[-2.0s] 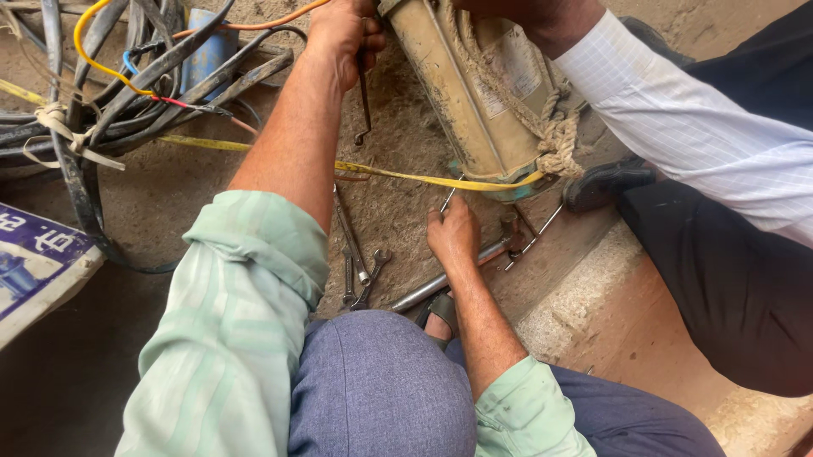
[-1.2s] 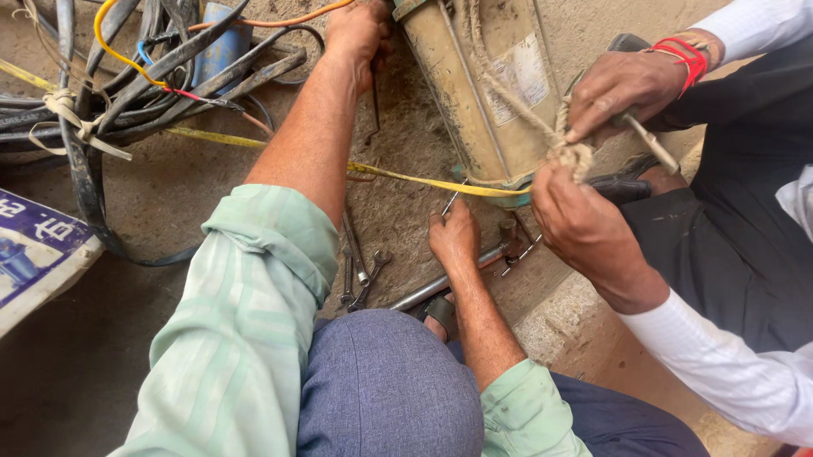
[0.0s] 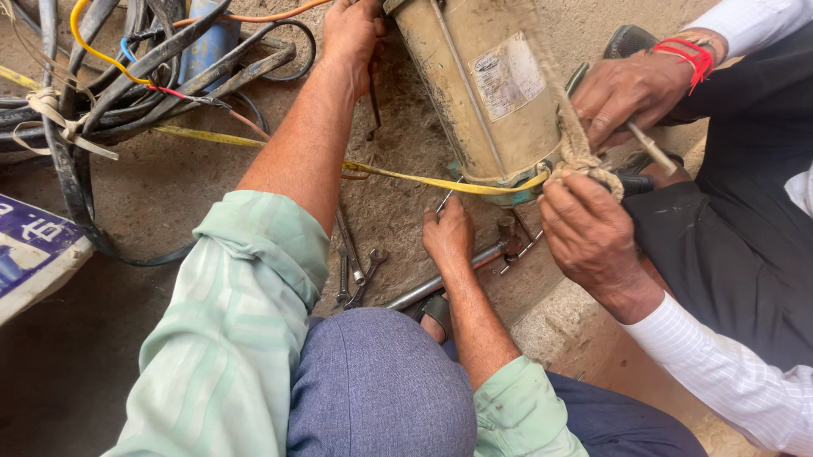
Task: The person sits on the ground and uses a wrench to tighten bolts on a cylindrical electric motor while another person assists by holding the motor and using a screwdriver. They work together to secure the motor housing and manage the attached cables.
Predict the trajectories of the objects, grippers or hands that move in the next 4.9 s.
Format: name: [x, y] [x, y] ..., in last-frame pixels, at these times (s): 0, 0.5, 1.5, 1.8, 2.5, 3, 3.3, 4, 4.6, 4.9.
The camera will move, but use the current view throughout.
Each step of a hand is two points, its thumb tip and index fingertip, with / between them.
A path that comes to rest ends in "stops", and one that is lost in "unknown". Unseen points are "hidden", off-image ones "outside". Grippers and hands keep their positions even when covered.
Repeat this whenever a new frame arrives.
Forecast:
left hand: outside/[378, 7] outside/[376, 12] outside/[371, 9] [370, 5]/[370, 10] outside/[368, 10] outside/[367, 15] outside/[365, 13] outside/[366, 13] stops

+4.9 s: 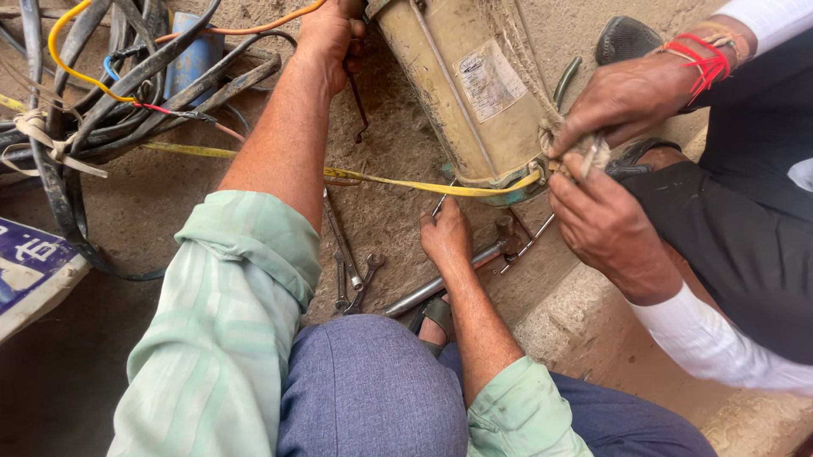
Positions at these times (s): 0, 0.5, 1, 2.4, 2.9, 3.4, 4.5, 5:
small silver combination wrench: [440, 206] [441, 206] [440, 207] [442, 209] [443, 207] [416, 229] stops
left hand: outside/[350, 17] outside/[350, 14] outside/[352, 14] outside/[359, 15] outside/[357, 17] outside/[361, 12] outside/[352, 7] outside
right hand: [422, 214]/[438, 215] [424, 215]/[439, 215] [424, 216]/[440, 214] [426, 218]/[440, 215] [431, 215]/[436, 212] [453, 193]/[445, 197] [452, 181]/[459, 178] [453, 179]/[459, 178]

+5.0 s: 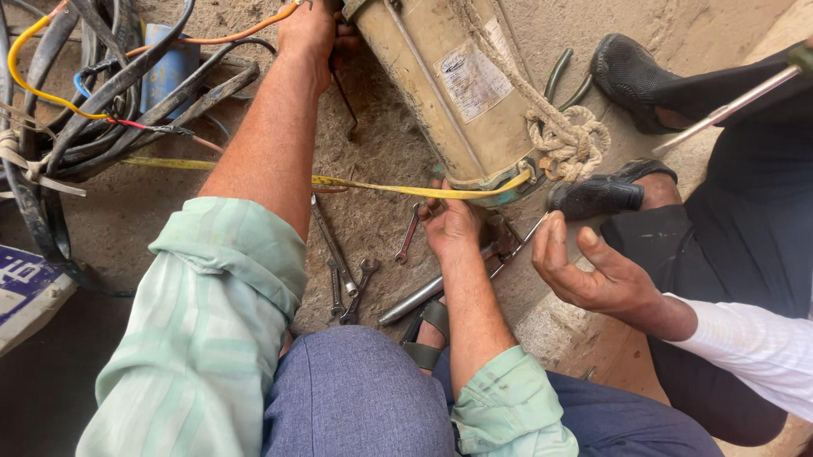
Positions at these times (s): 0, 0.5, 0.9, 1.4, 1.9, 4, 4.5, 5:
beige and teal cylindrical pump motor: [440, 74] [440, 74] [440, 74] [440, 74] [440, 74] hidden [361, 35] [324, 56]
dark offset ring wrench: [337, 83] [317, 100] [313, 107] [231, 288] [214, 226] [387, 259] [389, 250] [373, 256]
long thin metal bolt rod: hidden hidden [488, 230] [475, 236] [478, 230] [459, 284] stops
left hand: outside [323, 17]/outside [354, 98]/[348, 93] [284, 246]/[296, 243] [70, 251]/[181, 209] unknown
right hand: [446, 181]/[452, 178] [454, 195]/[457, 192] [513, 251]/[504, 255] [523, 279]/[514, 278] [523, 264]/[516, 266] [389, 275]/[393, 271] [392, 268]/[394, 267] [374, 272]/[376, 273]

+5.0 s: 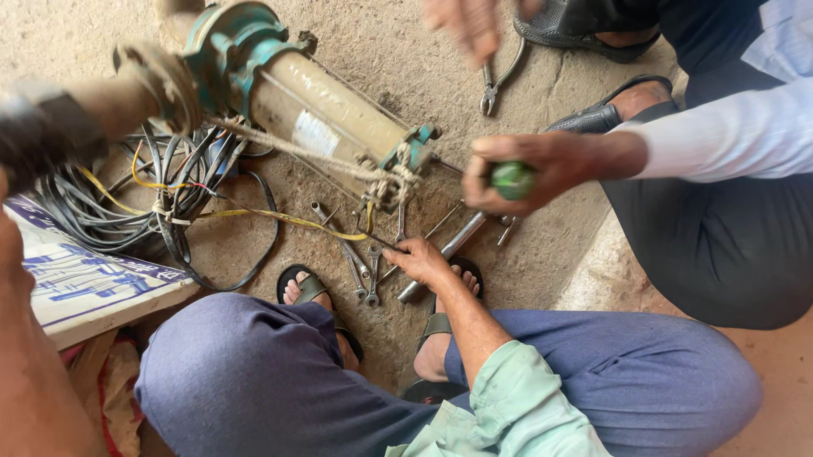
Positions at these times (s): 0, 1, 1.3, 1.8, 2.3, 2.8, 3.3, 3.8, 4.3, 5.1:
beige and teal cylindrical pump motor: [302, 112] [294, 127] [298, 131] [306, 127] [301, 116] [311, 119] stops
dark offset ring wrench: [384, 242] [396, 265] [412, 239] [441, 193] [464, 161] [484, 151] [447, 218] [357, 247] [270, 228] [223, 159]
left hand: [34, 158]/[12, 141] [64, 244]/[15, 231] [53, 236]/[9, 226] outside/[17, 224] outside/[49, 239] [208, 313]/[199, 305] [323, 293]/[315, 288] [363, 255]/[368, 264] [273, 246]/[272, 237] [224, 175]/[214, 174]
right hand: [384, 254]/[394, 259] [394, 272]/[407, 282] [406, 261]/[420, 281] [426, 194]/[406, 191] [447, 164]/[421, 158] [474, 160]/[464, 167] [441, 225]/[438, 227] [375, 280]/[380, 281] [401, 240]/[415, 226] [389, 267]/[400, 251]

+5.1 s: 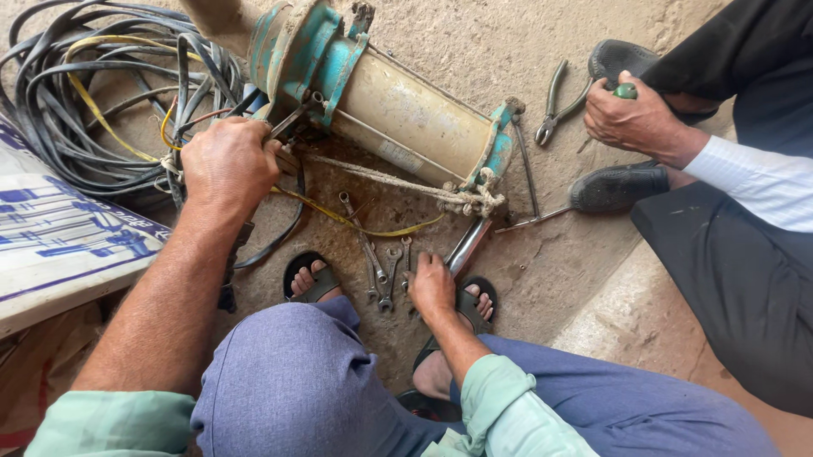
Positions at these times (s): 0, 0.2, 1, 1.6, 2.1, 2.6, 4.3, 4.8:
dark offset ring wrench: [280, 128] [277, 124] [292, 130] [296, 114] [300, 111] [299, 120] [316, 89] [308, 56]
small silver combination wrench: [408, 259] [408, 259] [399, 266] [491, 195] [490, 187] [490, 185] [474, 241] [494, 226]
left hand: [277, 148]/[264, 143] [269, 146]/[261, 142] [278, 160]/[275, 153] [278, 152]/[272, 144] [282, 157]/[292, 135] [279, 153]/[285, 147] [337, 8]/[321, 38] [325, 70]/[304, 87]
right hand: [405, 273]/[420, 260] [403, 273]/[423, 260] [404, 284]/[410, 274] [500, 192]/[501, 196] [498, 174]/[503, 183] [495, 185]/[493, 198] [459, 250]/[464, 262] [481, 227]/[480, 237]

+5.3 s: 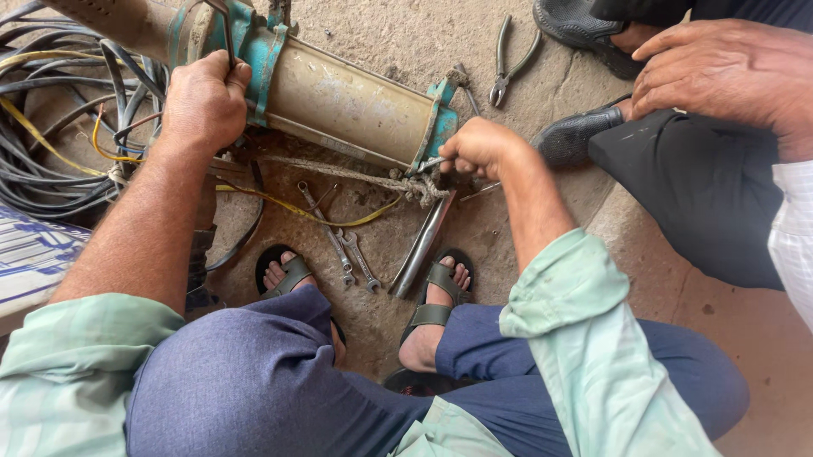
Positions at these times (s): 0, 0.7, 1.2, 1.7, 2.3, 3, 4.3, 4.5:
dark offset ring wrench: [230, 46] [227, 47] [223, 59] [220, 56] [255, 43] [214, 111] stops
small silver combination wrench: [436, 161] [418, 215] [437, 178] [434, 167] [423, 194] [422, 187] stops
left hand: [247, 66]/[238, 73] [247, 69]/[242, 75] [243, 77]/[246, 82] [241, 75]/[243, 81] [264, 75]/[250, 79] [253, 91]/[254, 110] [254, 86]/[254, 101] [257, 96]/[254, 102]
right hand: [441, 151]/[445, 165] [413, 229]/[421, 242] [449, 181]/[447, 193] [445, 166]/[447, 184] [404, 206]/[415, 224] [405, 203]/[417, 214] stops

